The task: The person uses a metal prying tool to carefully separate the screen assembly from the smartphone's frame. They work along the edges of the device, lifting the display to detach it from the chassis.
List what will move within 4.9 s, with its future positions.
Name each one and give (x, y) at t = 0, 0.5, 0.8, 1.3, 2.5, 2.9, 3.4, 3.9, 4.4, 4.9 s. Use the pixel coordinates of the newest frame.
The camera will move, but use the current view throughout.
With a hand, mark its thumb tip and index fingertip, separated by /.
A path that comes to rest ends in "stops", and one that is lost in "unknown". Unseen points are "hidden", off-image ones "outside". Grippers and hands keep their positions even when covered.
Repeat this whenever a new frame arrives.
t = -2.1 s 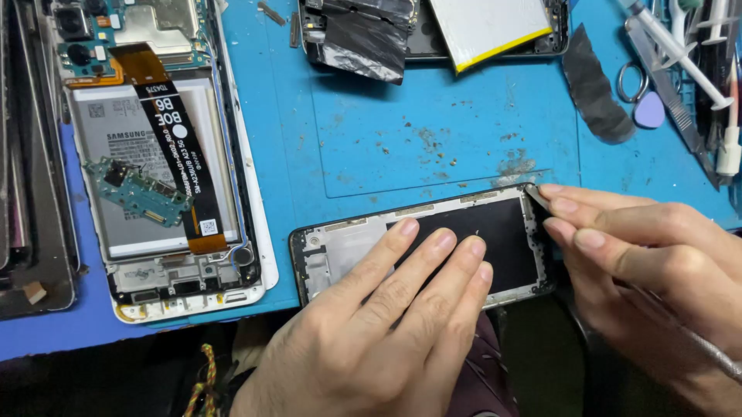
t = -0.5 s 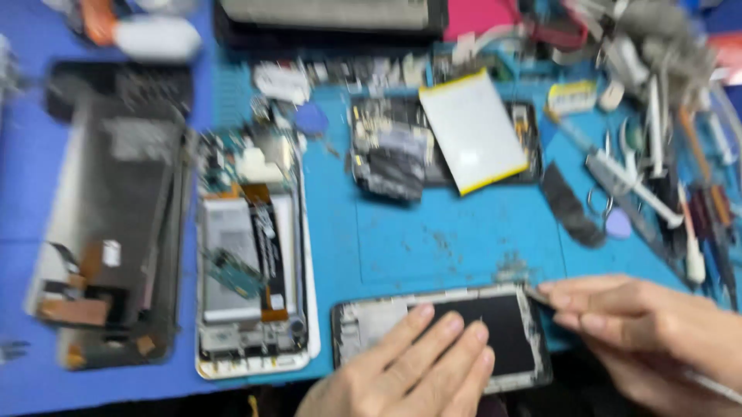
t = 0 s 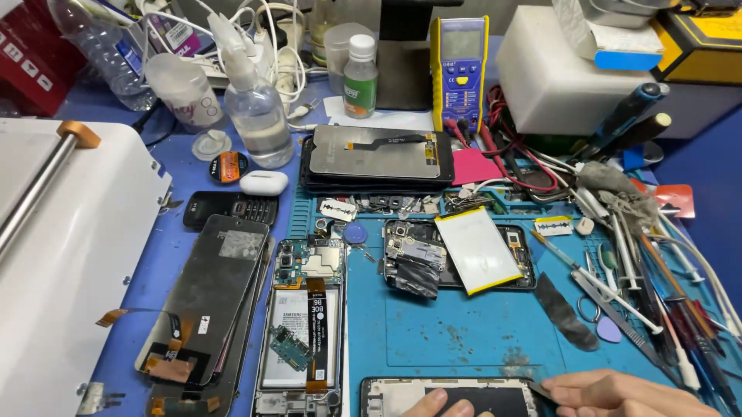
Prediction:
black and silver phone frame: (463, 413) (448, 389) (460, 412) (440, 404) outside outside stops
metal prying blade tool: (543, 392) (541, 369) outside outside outside outside outside outside (686, 403) (599, 380)
right hand: (575, 405)/outside (579, 394)/(558, 400) outside outside/(576, 416) outside outside/(599, 411) (588, 415)/(594, 412) outside (692, 397)/(670, 384) (553, 400)/(555, 390)

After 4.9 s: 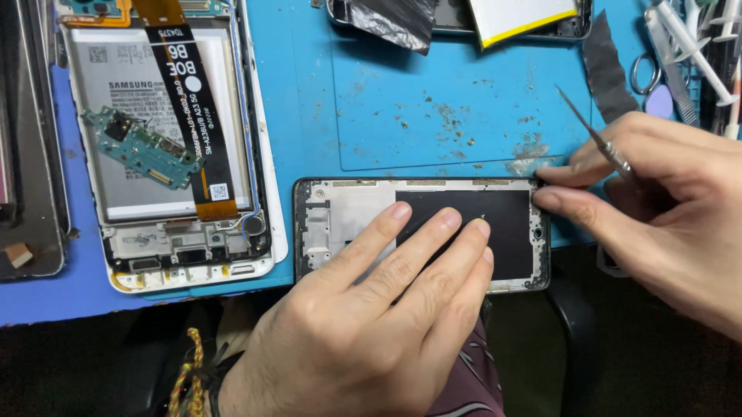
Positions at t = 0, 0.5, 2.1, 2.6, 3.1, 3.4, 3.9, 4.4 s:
black and silver phone frame: (422, 236) (421, 239) (450, 235) (428, 244) (420, 236) stops
metal prying blade tool: (624, 168) (568, 213) (673, 221) (654, 260) (639, 250) (635, 253) (628, 235) (634, 226)
left hand: (467, 296)/(485, 253) (467, 291)/(480, 253) (511, 284)/(503, 233) (488, 262)/(504, 267) (477, 258)/(488, 260) (484, 258)/(502, 246) (482, 260)/(501, 242) (481, 266)/(499, 242)
right hand: (545, 199)/(552, 186) (580, 179)/(572, 164) (652, 218)/(634, 223) (590, 241)/(615, 240) (597, 243)/(610, 247) (575, 241)/(601, 245) (582, 234)/(597, 232) (602, 207)/(579, 217)

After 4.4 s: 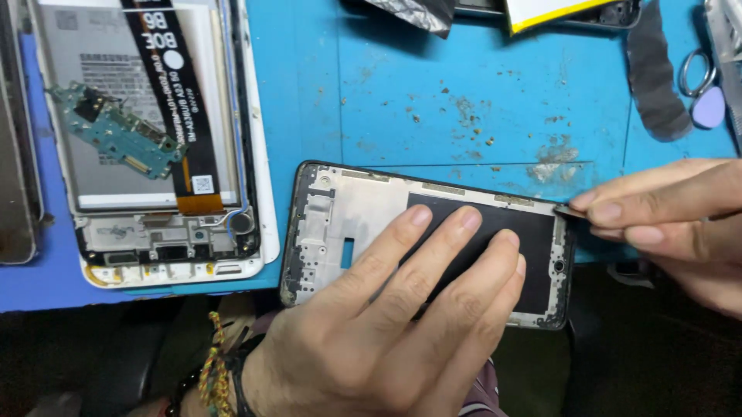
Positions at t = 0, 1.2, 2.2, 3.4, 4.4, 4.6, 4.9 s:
metal prying blade tool: (672, 241) (673, 230) (644, 244) (648, 236) (666, 293) (665, 299) (656, 303)
left hand: (498, 282)/(520, 257) (492, 291)/(516, 258) (483, 301)/(502, 261) (483, 309)/(501, 261) (494, 285)/(524, 263) stops
right hand: (636, 216)/(608, 227) (569, 210)/(589, 231) (588, 265)/(595, 247) (576, 223)/(608, 213) (598, 282)/(614, 264) (608, 288)/(627, 273) (594, 266)/(625, 274)

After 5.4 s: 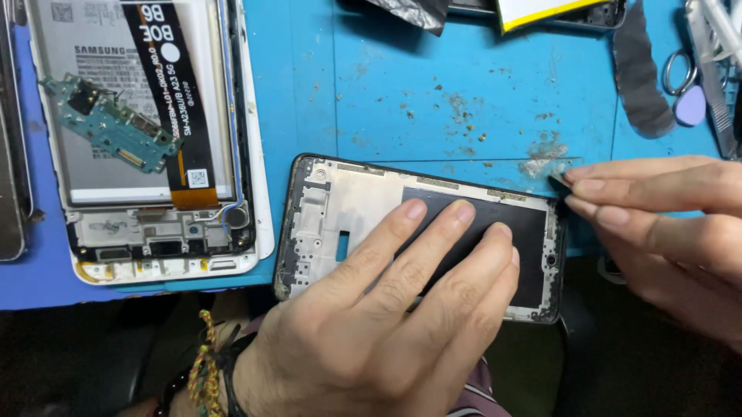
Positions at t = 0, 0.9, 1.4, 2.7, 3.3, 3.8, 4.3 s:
metal prying blade tool: (655, 253) (649, 285) (657, 276) (655, 269) (662, 255) (630, 263) (612, 253)
left hand: (489, 278)/(514, 253) (490, 283)/(513, 253) (494, 289)/(514, 253) (494, 281)/(514, 245) (491, 281)/(507, 246) (492, 296)/(513, 248) (489, 287)/(507, 241)
right hand: (592, 243)/(604, 226) (585, 273)/(594, 258) (594, 271)/(605, 258) (600, 255)/(617, 248) (629, 225)/(605, 217) (563, 270)/(556, 243) (562, 261)/(541, 237)

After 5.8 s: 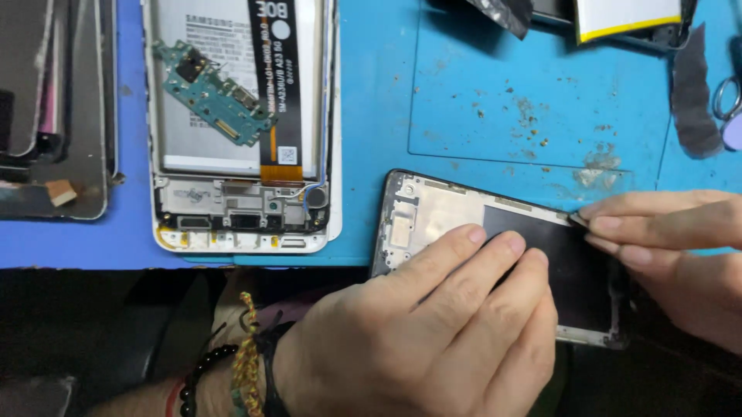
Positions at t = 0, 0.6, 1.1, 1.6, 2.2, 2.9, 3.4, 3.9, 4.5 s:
metal prying blade tool: (672, 276) (660, 268) (639, 255) (688, 267) (684, 261) (714, 274) (692, 265) (689, 262) (655, 249)
right hand: (619, 257)/(639, 259) (594, 265)/(606, 257) (617, 254)/(654, 235) (644, 243)/(634, 244) (638, 237)/(623, 227) (637, 257)/(659, 251) (599, 256)/(651, 246) (581, 248)/(621, 250) (556, 239)/(592, 236)

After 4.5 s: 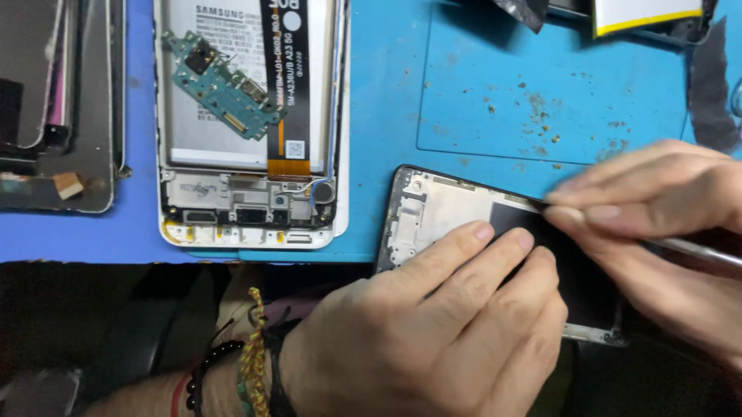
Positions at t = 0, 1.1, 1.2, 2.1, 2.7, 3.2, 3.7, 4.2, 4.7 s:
metal prying blade tool: (670, 242) (641, 250) (625, 258) (610, 257) stops
left hand: (550, 302)/(550, 281) (541, 305)/(526, 296) (541, 310)/(527, 294) (543, 306)/(536, 283) (541, 306)/(534, 286) (542, 309)/(539, 286) (542, 315)/(536, 292) stops
right hand: (567, 231)/(605, 228) (554, 244)/(581, 223) (564, 256)/(582, 236) (547, 249)/(561, 248) (549, 269)/(545, 251) (554, 269)/(550, 253) (542, 270)/(542, 248) stops

